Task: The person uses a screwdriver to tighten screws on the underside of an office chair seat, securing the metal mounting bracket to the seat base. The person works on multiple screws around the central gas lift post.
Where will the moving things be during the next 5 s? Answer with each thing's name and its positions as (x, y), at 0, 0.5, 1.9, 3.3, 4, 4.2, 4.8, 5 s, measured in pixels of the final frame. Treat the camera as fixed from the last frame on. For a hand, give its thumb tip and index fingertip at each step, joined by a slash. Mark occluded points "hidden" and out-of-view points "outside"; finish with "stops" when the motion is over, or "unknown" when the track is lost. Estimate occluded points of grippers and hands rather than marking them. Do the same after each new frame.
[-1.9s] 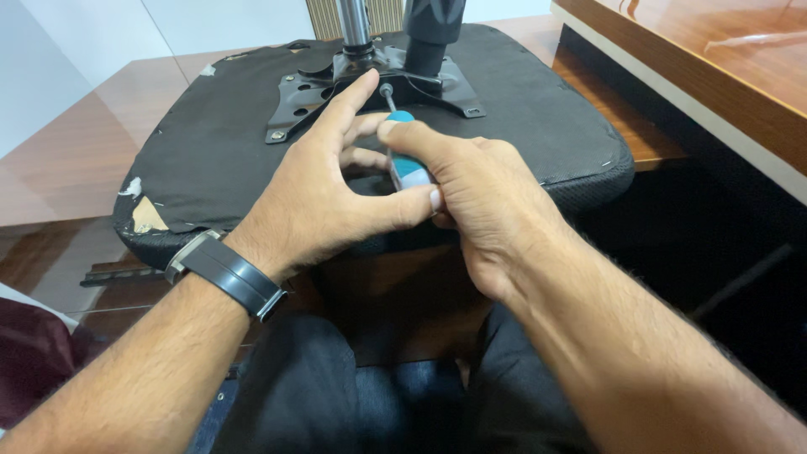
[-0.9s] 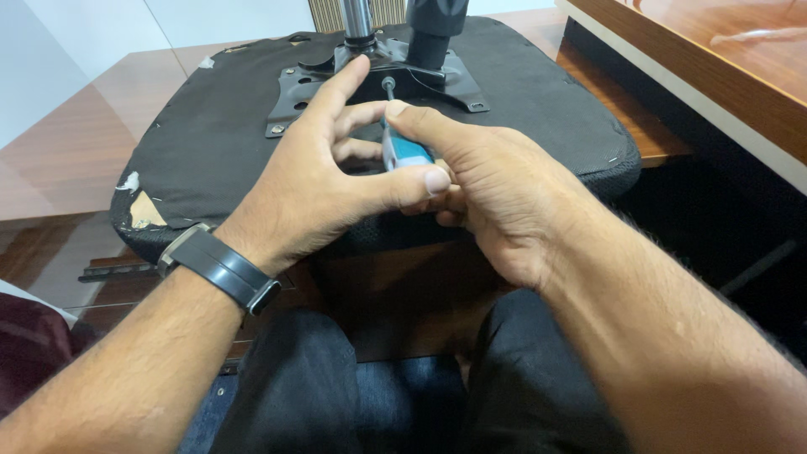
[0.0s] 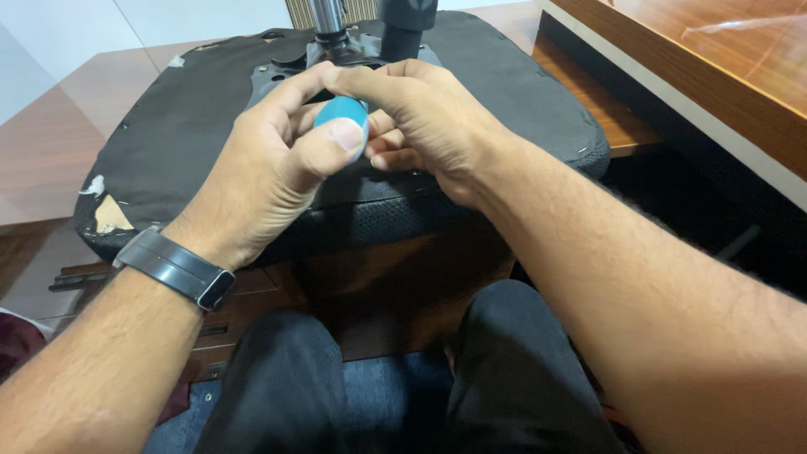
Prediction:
teal and grey screwdriver: (342, 113) (354, 141) (377, 131) (380, 135) (381, 135) (382, 132) stops
left hand: (353, 132)/(347, 78) (403, 202)/(327, 66) (395, 195)/(303, 53) (392, 194)/(315, 54) (391, 193)/(316, 53) (389, 185)/(313, 55) (380, 173)/(312, 56) (382, 177)/(312, 55)
right hand: (333, 78)/(341, 107) (348, 105)/(343, 116) (364, 98)/(362, 118) (365, 93)/(358, 127) (363, 103)/(360, 122) (370, 92)/(363, 111) (372, 89)/(361, 117) (358, 97)/(355, 121)

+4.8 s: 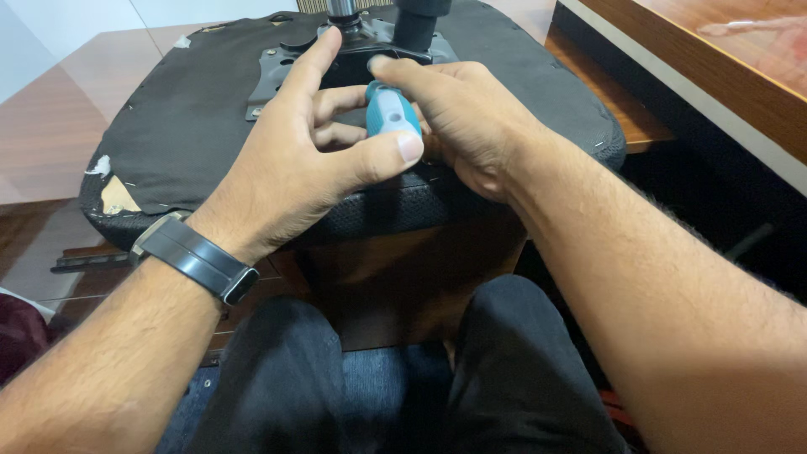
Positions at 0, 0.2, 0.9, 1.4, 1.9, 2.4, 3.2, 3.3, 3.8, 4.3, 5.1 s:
left hand: (396, 155)/(326, 34) (398, 160)/(326, 33) (413, 180)/(336, 36) (409, 180)/(338, 39) (407, 173)/(334, 33) (411, 175)/(340, 36) (420, 177)/(342, 43) (415, 173)/(340, 40) (411, 166)/(339, 34) (414, 168)/(337, 33) (424, 184)/(347, 36)
right hand: (387, 70)/(374, 100) (373, 78)/(367, 104) (384, 86)/(375, 114) (375, 83)/(367, 106) (377, 76)/(366, 96) (377, 75)/(366, 94) (384, 71)/(371, 105) (379, 70)/(367, 103) (386, 63)/(371, 99) (392, 73)/(376, 101) (394, 69)/(375, 103)

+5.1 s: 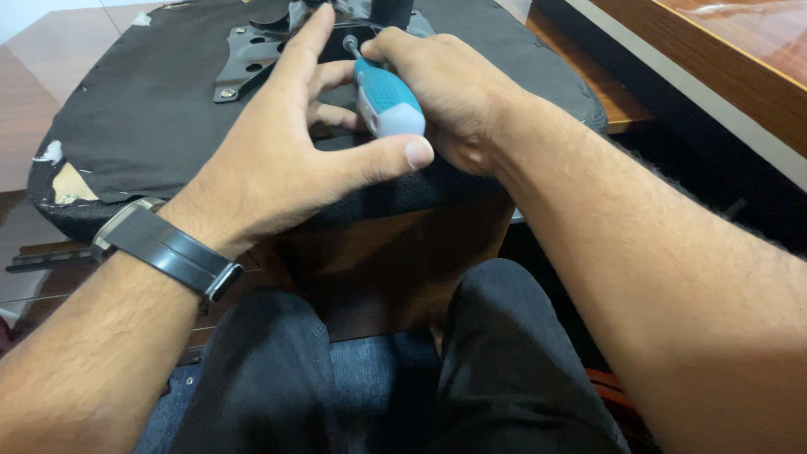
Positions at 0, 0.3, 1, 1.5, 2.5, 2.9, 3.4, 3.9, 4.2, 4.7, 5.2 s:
teal and grey screwdriver: (383, 92) (386, 93) (385, 101) (380, 100) (374, 106) (373, 106) (374, 107) (374, 108) (374, 103) (373, 106) (372, 93)
right hand: (370, 42)/(352, 81) (359, 53)/(351, 80) (361, 64)/(356, 82) (352, 60)/(350, 77) (337, 60)/(347, 80) (343, 62)/(356, 81) (340, 62)/(351, 81) (343, 62)/(353, 85) (352, 59)/(356, 91) (345, 63)/(352, 88) (364, 44)/(353, 74)

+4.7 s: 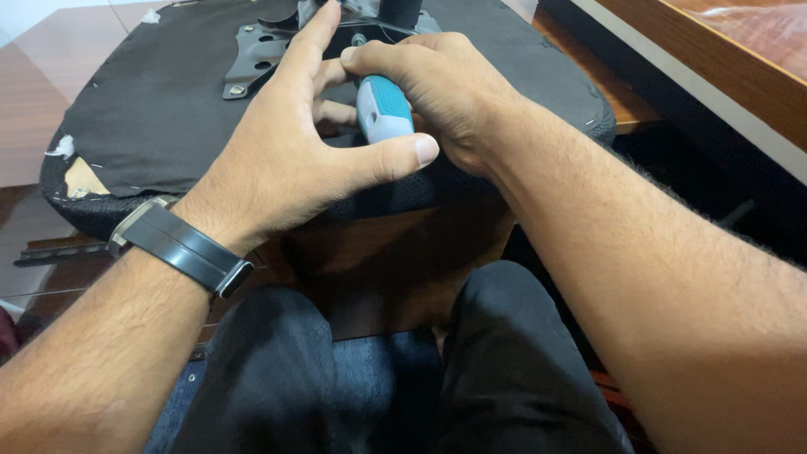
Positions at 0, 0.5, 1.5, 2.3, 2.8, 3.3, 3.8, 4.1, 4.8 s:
teal and grey screwdriver: (381, 102) (380, 89) (353, 76) (360, 120) (363, 97) (366, 103) stops
left hand: (414, 158)/outside (413, 147)/outside (380, 119)/(337, 4) (358, 69)/(331, 10) (407, 144)/(340, 28) (407, 154)/(312, 0) (410, 158)/outside (410, 157)/(316, 0) (406, 144)/outside
right hand: (353, 59)/(358, 84) (371, 41)/(359, 71) (360, 18)/(357, 79) (352, 61)/(359, 75) (356, 47)/(360, 70) (349, 52)/(360, 72) (348, 54)/(359, 75) (349, 53)/(359, 72) (340, 65)/(356, 80)

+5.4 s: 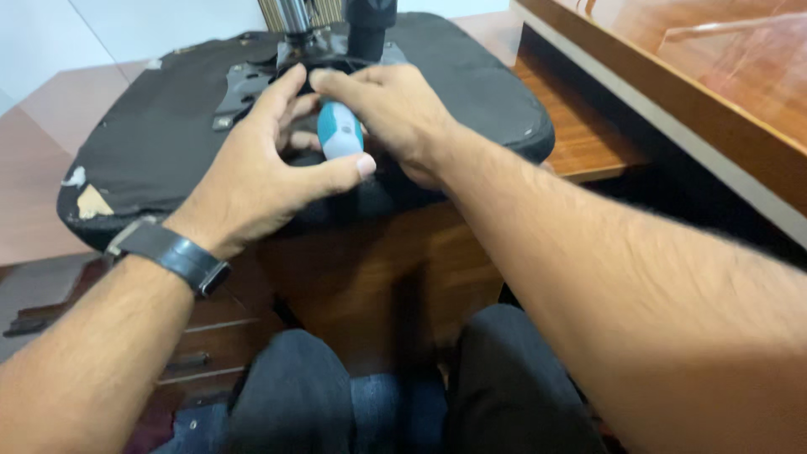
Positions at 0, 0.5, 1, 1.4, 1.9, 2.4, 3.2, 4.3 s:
teal and grey screwdriver: (337, 124) (338, 136) (335, 121) (327, 109) (329, 130) (335, 105) (336, 106) (345, 125)
left hand: (361, 171)/(295, 68) (362, 182)/(298, 66) (353, 175)/(282, 58) (334, 154)/(325, 78) (348, 176)/(346, 139) (359, 195)/(323, 96) (373, 225)/(336, 140) (353, 162)/(295, 174)
right hand: (325, 84)/(326, 109) (320, 91)/(328, 111) (328, 85)/(330, 110) (315, 63)/(317, 106) (323, 101)/(317, 120) (307, 120)/(312, 124) (309, 116)/(319, 141) (326, 123)/(336, 149)

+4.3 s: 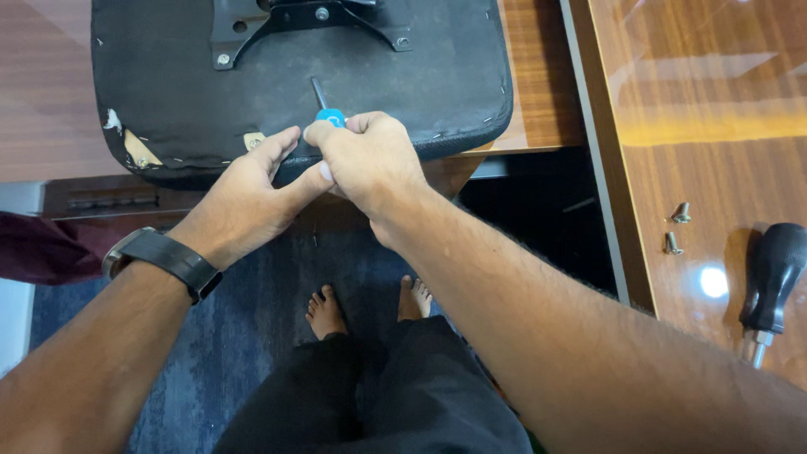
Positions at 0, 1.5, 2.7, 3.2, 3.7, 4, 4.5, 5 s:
teal and grey screwdriver: (330, 120) (320, 136) (273, 162) (259, 179) (245, 171) (245, 162) (239, 172) (234, 194)
left hand: (335, 171)/(291, 131) (304, 153)/(299, 148) (274, 170)/(283, 145) (265, 159)/(282, 158) (261, 145)/(279, 151) (265, 150)/(281, 156) (267, 134)/(294, 137) (252, 148)/(276, 156)
right hand: (316, 134)/(324, 148) (313, 135)/(325, 156) (235, 168)/(285, 164) (209, 196)/(272, 196) (216, 183)/(281, 161) (214, 196)/(266, 132) (197, 183)/(272, 192) (155, 208)/(271, 179)

